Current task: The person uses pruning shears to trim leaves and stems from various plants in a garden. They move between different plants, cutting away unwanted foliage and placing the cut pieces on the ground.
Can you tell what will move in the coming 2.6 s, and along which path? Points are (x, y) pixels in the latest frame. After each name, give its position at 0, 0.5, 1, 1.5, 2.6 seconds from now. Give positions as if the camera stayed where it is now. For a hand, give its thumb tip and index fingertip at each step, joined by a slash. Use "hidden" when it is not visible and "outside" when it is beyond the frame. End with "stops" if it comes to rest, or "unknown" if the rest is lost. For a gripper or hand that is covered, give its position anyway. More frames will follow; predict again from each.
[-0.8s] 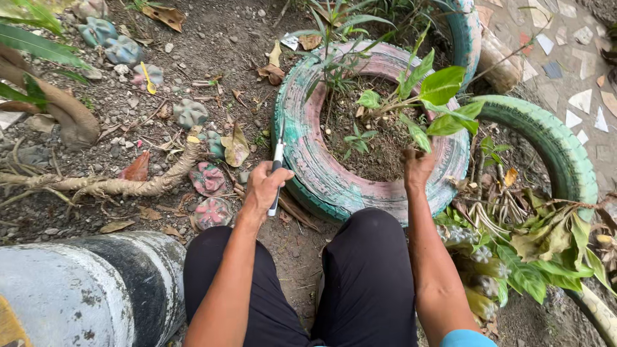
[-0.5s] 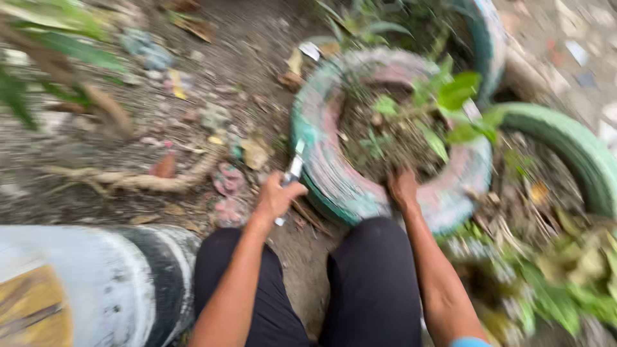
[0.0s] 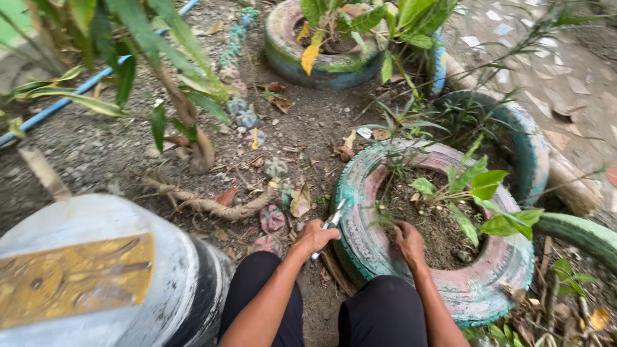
pruning shears: (333, 222) (305, 193) (212, 157) (259, 195) (228, 167)
left hand: (339, 235)/(326, 231) (311, 207)/(304, 210) (224, 175)/(218, 175) (268, 212)/(247, 201) (236, 184)/(227, 180)
right hand: (394, 229)/(396, 225) (364, 224)/(364, 210) (268, 212)/(266, 208) (258, 216)/(254, 209) (245, 192)/(232, 183)

